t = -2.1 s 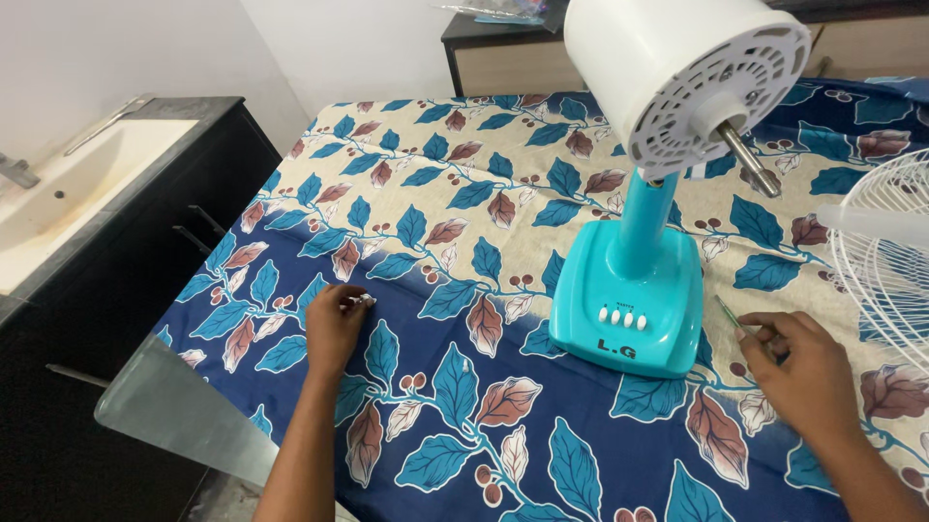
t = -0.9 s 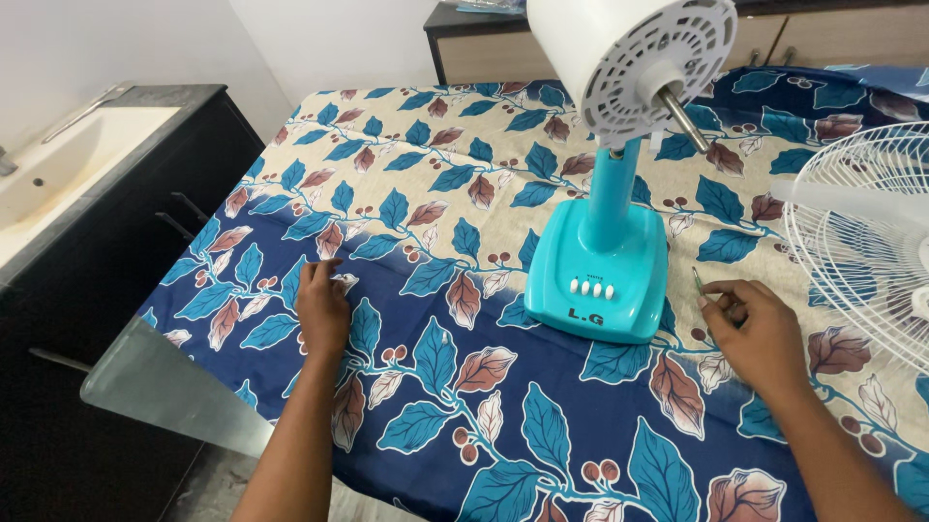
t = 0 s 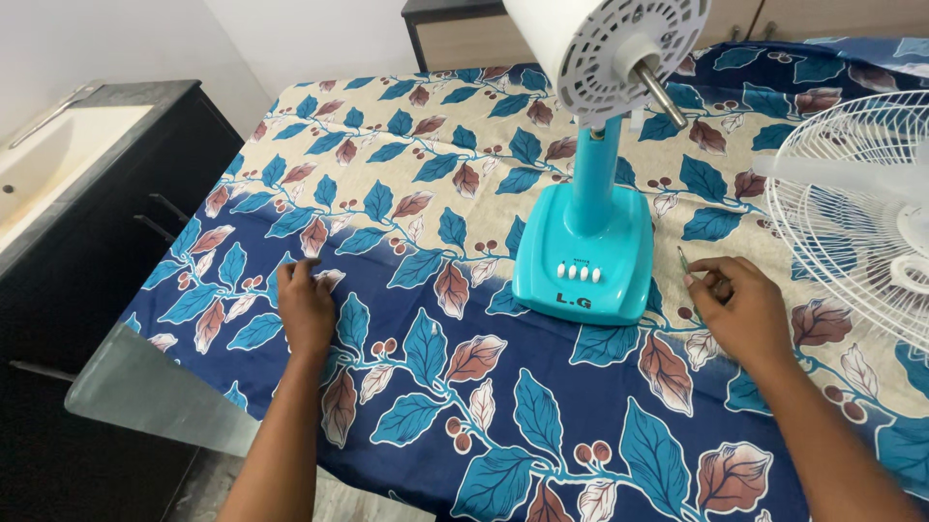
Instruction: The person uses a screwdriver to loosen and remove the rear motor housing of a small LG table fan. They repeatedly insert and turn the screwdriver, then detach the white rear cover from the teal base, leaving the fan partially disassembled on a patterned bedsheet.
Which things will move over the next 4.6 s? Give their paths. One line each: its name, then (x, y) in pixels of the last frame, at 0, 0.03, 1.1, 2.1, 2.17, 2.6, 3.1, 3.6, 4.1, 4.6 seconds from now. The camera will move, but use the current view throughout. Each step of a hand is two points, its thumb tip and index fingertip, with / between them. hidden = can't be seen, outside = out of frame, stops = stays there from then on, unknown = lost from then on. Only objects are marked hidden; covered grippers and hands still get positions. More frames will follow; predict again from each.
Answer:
teal and white LG table fan body: (594, 171) (594, 171) (594, 171) (592, 184) (602, 194) (611, 241) (595, 237) (580, 247) (572, 240) (577, 229)
green-handled screwdriver: (687, 268) (688, 267) (692, 293) hidden hidden hidden hidden hidden hidden hidden
left hand: (325, 280)/(316, 261) (324, 280)/(315, 263) (617, 313)/(594, 278) (616, 136)/(592, 140) (614, 142)/(592, 147) (589, 188)/(574, 206) (564, 204)/(563, 219) (587, 265)/(573, 267) (462, 302)/(374, 236) (473, 300)/(414, 237)
right hand: (688, 284)/(693, 271) (689, 285)/(694, 271) (620, 329)/(617, 310) (702, 301)/(710, 286) (708, 297)/(716, 283) (712, 284)/(721, 267) (721, 291)/(730, 273) (756, 271)/(762, 262) (588, 287)/(592, 276) (560, 220)/(561, 215)

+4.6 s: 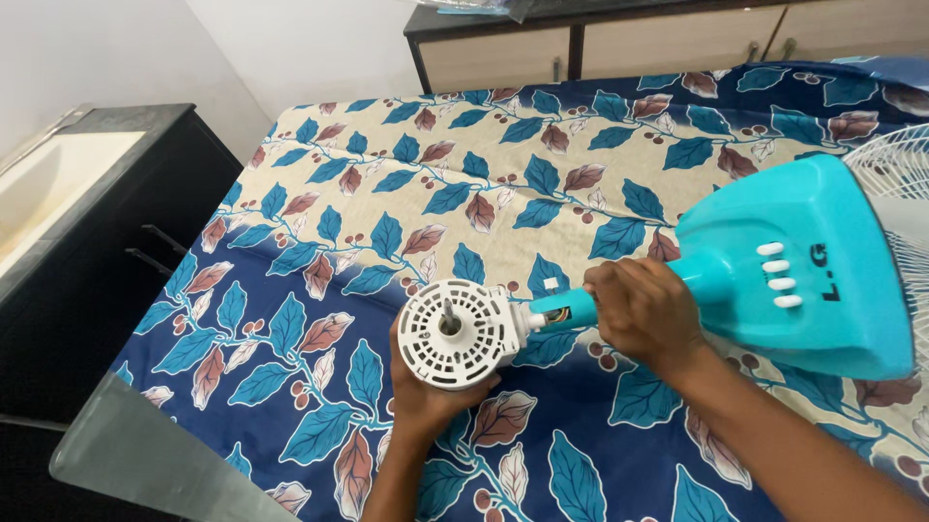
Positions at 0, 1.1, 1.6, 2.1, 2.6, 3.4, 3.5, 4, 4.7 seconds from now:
teal and white LG table fan body: (617, 297) (616, 283) (599, 282) (588, 279) stops
small metal screw: hidden (481, 325) (456, 341) (443, 339) stops
left hand: (497, 382)/(422, 304) (493, 381)/(419, 310) (486, 367)/(419, 297) (484, 363)/(417, 291) stops
right hand: (595, 284)/(596, 279) (494, 346)/(493, 323) (479, 369)/(476, 344) (464, 369)/(457, 346) (464, 369)/(464, 347) (481, 370)/(469, 351) (479, 366)/(469, 345) (476, 365)/(461, 344) (475, 373)/(458, 346)

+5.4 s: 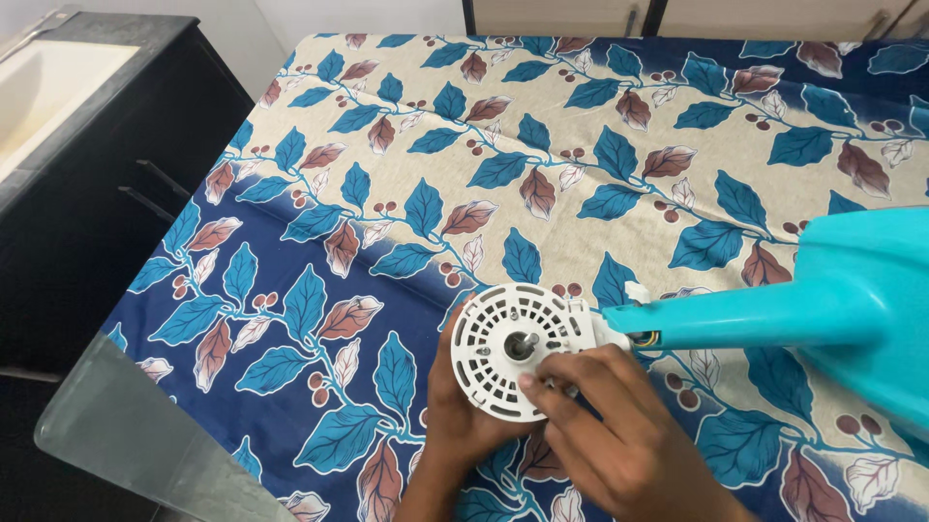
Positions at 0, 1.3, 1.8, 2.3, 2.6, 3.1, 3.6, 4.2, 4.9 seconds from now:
teal and white LG table fan body: (708, 319) (703, 320) (703, 323) (711, 330) (733, 333) stops
green-handled screwdriver: hidden hidden (916, 445) outside (659, 398) (586, 360) (570, 365) (531, 389) (535, 387)
left hand: (553, 406)/(476, 302) (551, 410)/(480, 326) (551, 410)/(482, 328) (559, 412)/(477, 314) stops
right hand: (549, 425)/(532, 378) outside (894, 447)/(908, 426) outside (650, 415)/(661, 368) (589, 379)/(580, 334) (569, 388)/(558, 334) (532, 394)/(526, 357) (540, 385)/(529, 351)

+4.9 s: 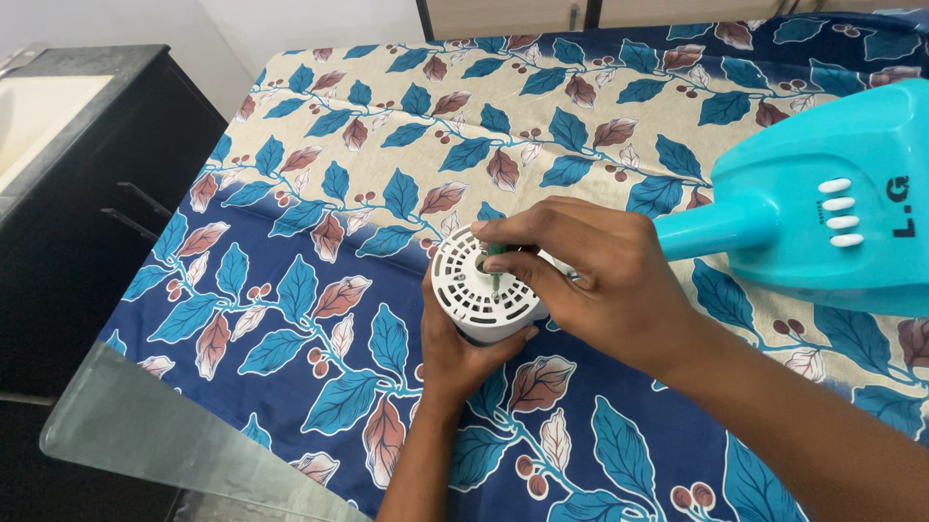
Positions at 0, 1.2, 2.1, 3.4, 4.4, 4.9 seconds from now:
teal and white LG table fan body: (668, 236) (655, 247) (681, 256) (675, 251) (689, 244) (689, 244)
green-handled screwdriver: (495, 264) (491, 278) (526, 275) (507, 264) (509, 251) (504, 251)
left hand: (535, 332)/(451, 251) (531, 335)/(453, 258) (538, 343)/(457, 263) (535, 337)/(450, 253) (511, 286)/(482, 250) (511, 263)/(490, 245)
right hand: (500, 267)/(486, 231) (470, 271)/(469, 241) (508, 279)/(522, 249) (493, 248)/(495, 222) (498, 232)/(488, 204) (498, 235)/(487, 211)

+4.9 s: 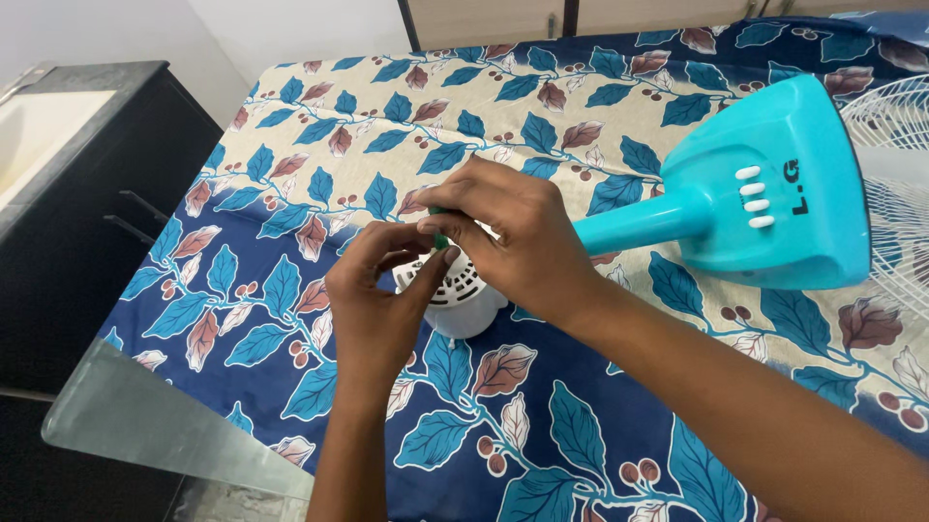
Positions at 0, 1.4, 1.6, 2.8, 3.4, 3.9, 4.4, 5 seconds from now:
teal and white LG table fan body: (602, 232) (604, 228) (600, 222) (586, 209) (560, 195) (560, 189) (560, 192) (565, 196)
green-handled screwdriver: (440, 241) (416, 237) (414, 237) (420, 197) (447, 199) stops
left hand: (452, 253)/(433, 236) (429, 249)/(423, 227) (419, 254)/(421, 226) (398, 179)/(433, 173) (435, 189)/(481, 194) (444, 186)/(481, 191) stops
right hand: (429, 225)/(415, 203) (506, 284)/(510, 235) (506, 282)/(510, 235) (457, 282)/(462, 264) (459, 292)/(459, 268) (467, 301)/(468, 285) (469, 319)/(471, 304) (466, 317)/(470, 303)

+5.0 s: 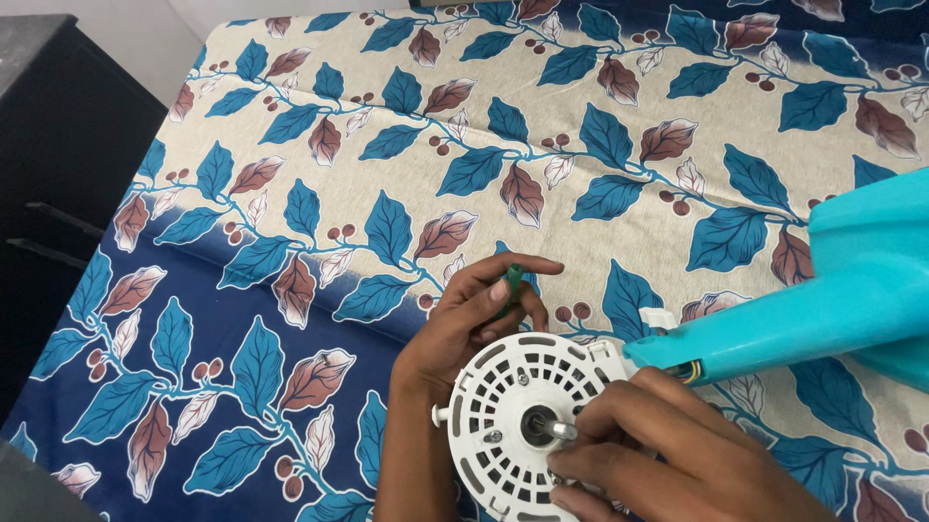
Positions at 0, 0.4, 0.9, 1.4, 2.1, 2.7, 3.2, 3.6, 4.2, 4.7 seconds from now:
right hand: (567, 513)/(566, 477) (576, 500)/(584, 479) (570, 493)/(571, 463) (572, 505)/(539, 467) (570, 475)/(573, 451) (571, 514)/(565, 477) (563, 493)/(576, 477) (558, 502)/(573, 476) (557, 488)/(565, 470) (564, 464)/(568, 452)

